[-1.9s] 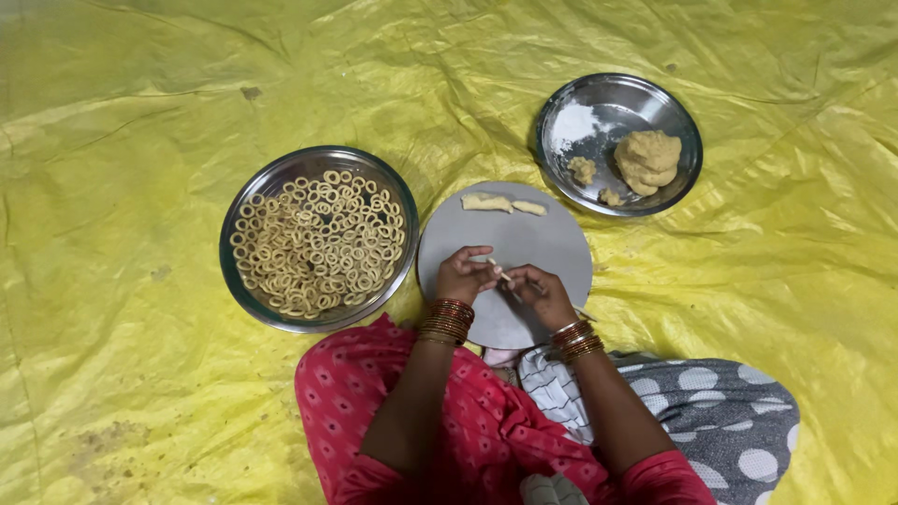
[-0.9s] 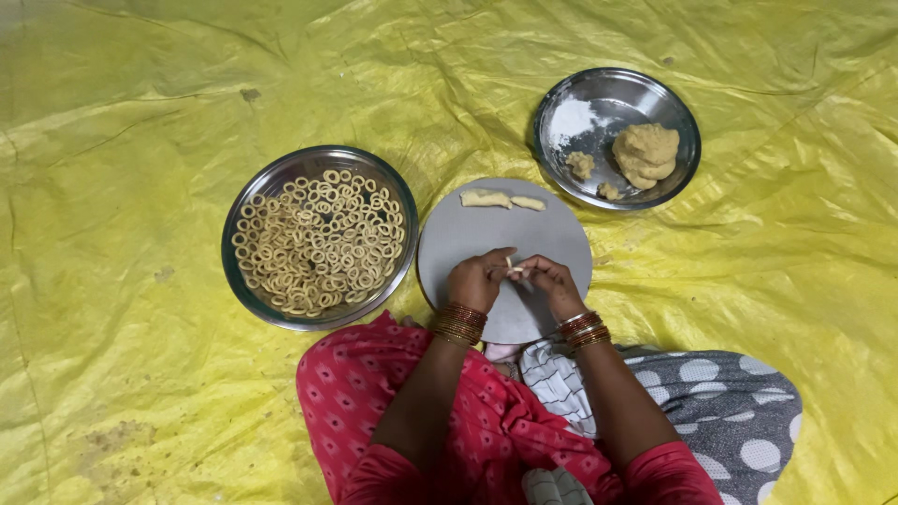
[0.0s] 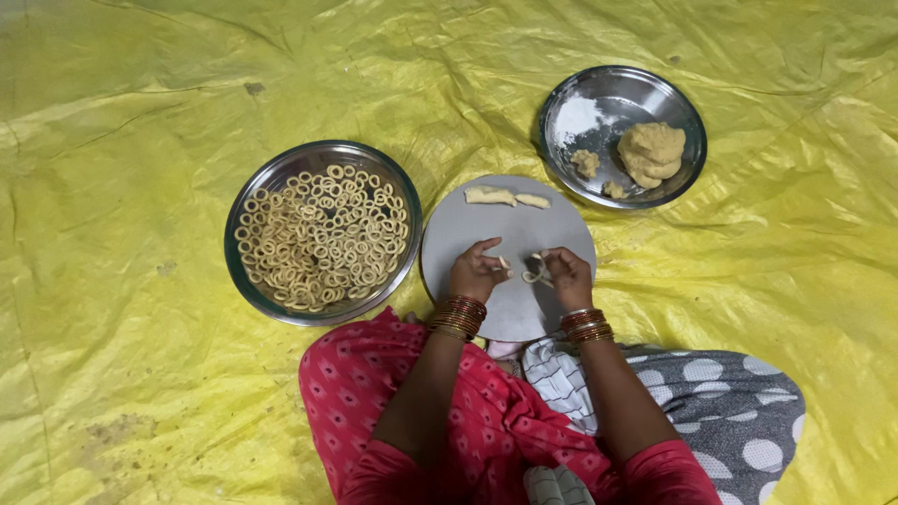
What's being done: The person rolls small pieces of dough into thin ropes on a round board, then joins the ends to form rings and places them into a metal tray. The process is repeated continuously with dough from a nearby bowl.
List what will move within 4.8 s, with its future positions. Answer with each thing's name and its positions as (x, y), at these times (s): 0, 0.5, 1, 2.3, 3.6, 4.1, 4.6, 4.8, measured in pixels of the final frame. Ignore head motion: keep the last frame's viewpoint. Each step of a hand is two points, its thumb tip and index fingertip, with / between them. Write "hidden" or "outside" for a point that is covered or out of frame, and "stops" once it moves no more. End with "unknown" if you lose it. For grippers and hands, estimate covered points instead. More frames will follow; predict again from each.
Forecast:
thin dough rope: (533, 275) (530, 271) (532, 275) (515, 266) (519, 265) (522, 267) (529, 279) (530, 282)
left hand: (510, 274)/(502, 241) (516, 275)/(507, 249) (510, 269)/(502, 246) (505, 266)/(511, 251) (511, 269)/(518, 251) (504, 276)/(509, 242) (503, 271)/(498, 244) (507, 277)/(502, 244)
right hand: (548, 255)/(540, 256) (537, 259)/(539, 250) (548, 256)/(548, 246) (526, 271)/(523, 249) (529, 272)/(526, 247) (535, 268)/(534, 243) (528, 267)/(534, 260) (532, 266)/(525, 263)

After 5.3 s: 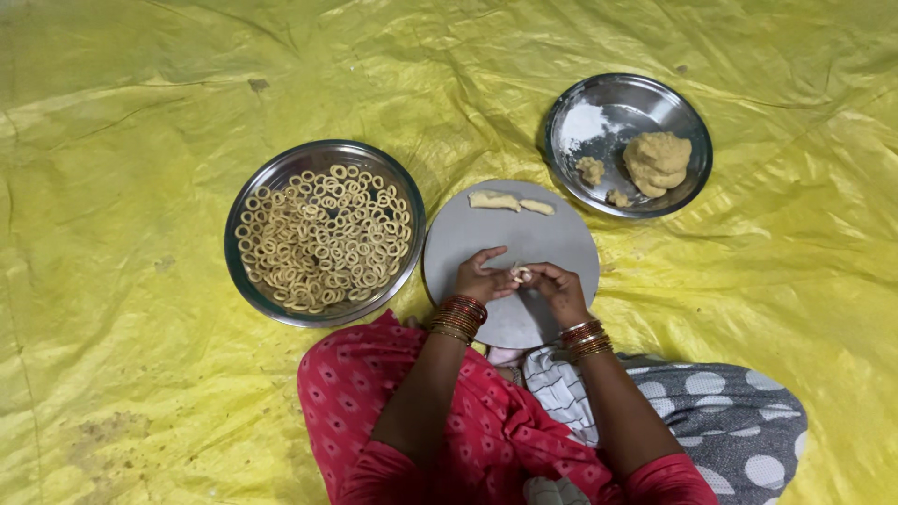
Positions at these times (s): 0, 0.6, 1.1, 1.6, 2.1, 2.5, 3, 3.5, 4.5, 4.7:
left hand: (511, 273)/(505, 250) (504, 262)/(496, 244) (439, 247)/(416, 215) (506, 275)/(517, 263) (501, 269)/(505, 265) (505, 266)/(502, 264) (493, 259)/(500, 254) (503, 274)/(509, 272) (505, 263)/(514, 264) (507, 263)/(514, 265)
right hand: (530, 276)/(524, 267) (549, 262)/(545, 254) (527, 282)/(526, 271) (542, 274)/(538, 262) (542, 277)/(536, 264) (533, 284)/(530, 273) (536, 279)/(534, 269) (530, 276)/(525, 267) stops

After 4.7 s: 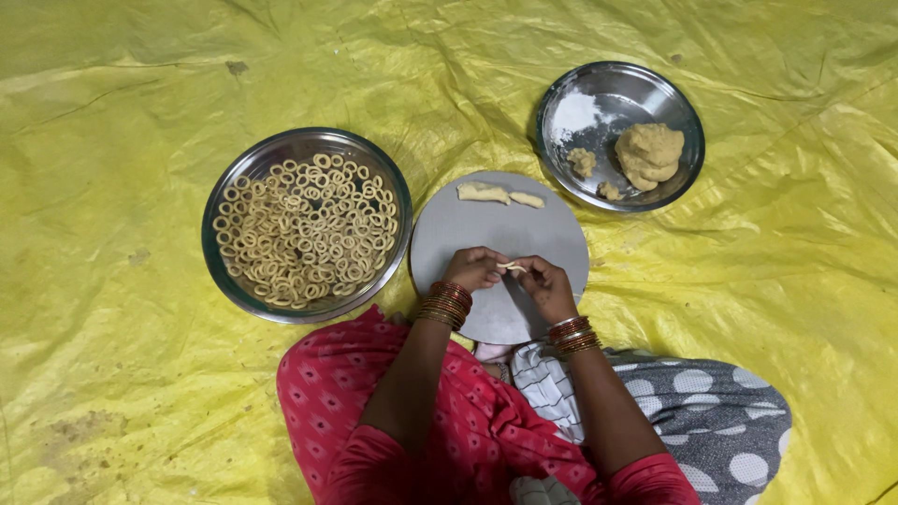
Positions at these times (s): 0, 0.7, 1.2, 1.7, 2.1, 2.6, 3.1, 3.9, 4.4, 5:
thin dough rope: (511, 265) (506, 265) (507, 271) (507, 268) (501, 266) (498, 264) (510, 276) (509, 268) (503, 279) (504, 284)
left hand: (497, 260)/(504, 261) (492, 253)/(504, 259) (506, 272)/(501, 266) (487, 260)/(488, 260) (464, 248)/(465, 247) (468, 249)/(467, 250) (497, 274)/(497, 270) (493, 275)/(493, 270) (498, 279)/(499, 264) (500, 269)/(501, 265)
right hand: (519, 275)/(513, 265) (520, 274)/(514, 267) (510, 275)/(510, 269) (532, 271)/(533, 247) (532, 270)/(539, 257) (535, 274)/(531, 271) (534, 281)/(529, 275) (530, 276)/(525, 269) (504, 292)/(505, 281) (526, 279)/(522, 271)

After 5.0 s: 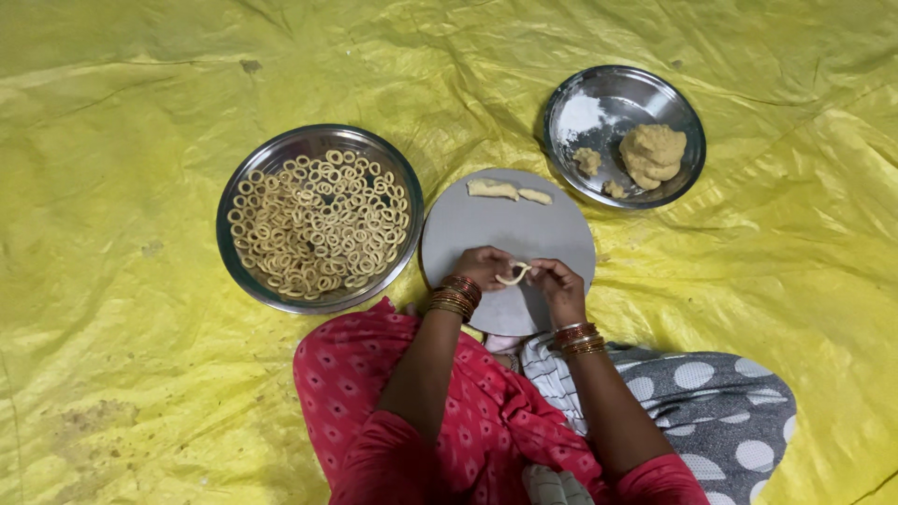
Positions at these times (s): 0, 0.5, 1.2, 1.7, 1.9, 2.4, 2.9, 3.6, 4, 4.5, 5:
thin dough rope: (514, 276) (507, 267) (498, 261) (500, 269) (496, 232) (503, 237) (511, 247) (520, 235) (507, 269) (514, 262) (530, 234)
left hand: (509, 262)/(510, 259) (495, 277)/(493, 252) (486, 249)/(486, 232) (380, 226)/(369, 206) (424, 225)/(418, 206) (413, 228)/(410, 210) (422, 227)/(419, 212) (425, 226)/(427, 216) stops
right hand: (536, 271)/(531, 263) (540, 274)/(537, 258) (479, 300)/(506, 252) (461, 311)/(490, 261) (458, 244)/(498, 206) (465, 243)/(506, 209) (479, 266)/(519, 232) (502, 240)/(552, 216) (482, 298)/(528, 268) (486, 294)/(534, 263) (508, 245)/(560, 222)

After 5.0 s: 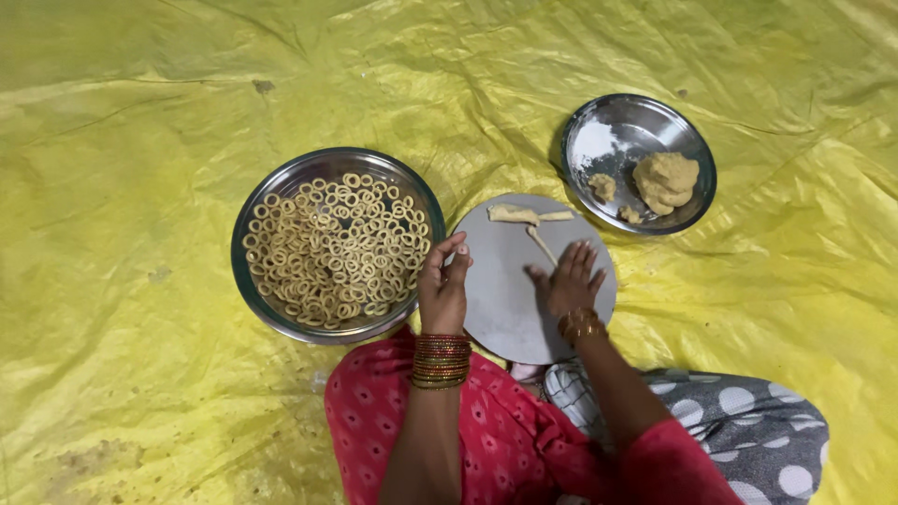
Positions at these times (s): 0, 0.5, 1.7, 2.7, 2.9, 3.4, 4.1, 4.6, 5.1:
thin dough rope: (550, 254) (525, 285) (543, 283) (527, 299) (529, 281) (520, 283) (524, 289) (525, 284) (523, 282)
right hand: (530, 265)/(578, 243) (515, 313)/(546, 276) (483, 271)/(514, 241) (460, 319)/(469, 273) (470, 272)/(487, 227) (481, 282)/(505, 244) (478, 317)/(497, 270) (481, 308)/(510, 266) (487, 312)/(519, 271)

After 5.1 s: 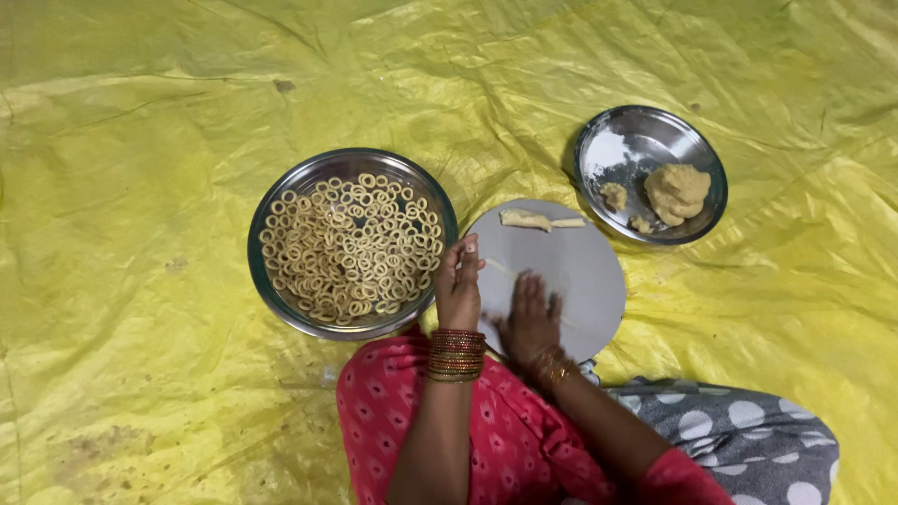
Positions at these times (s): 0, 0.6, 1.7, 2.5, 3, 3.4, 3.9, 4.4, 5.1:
thin dough rope: (528, 286) (542, 275) (559, 276) (574, 265) (580, 261) (578, 259) (562, 261) (562, 258) (543, 277)
right hand: (491, 315)/(524, 276) (522, 289)/(562, 258) (538, 307)/(586, 283) (576, 300)/(623, 277) (572, 298)/(619, 278) (569, 294)/(619, 277) (550, 276)/(594, 254) (541, 270)/(585, 253) (581, 314)/(587, 307)

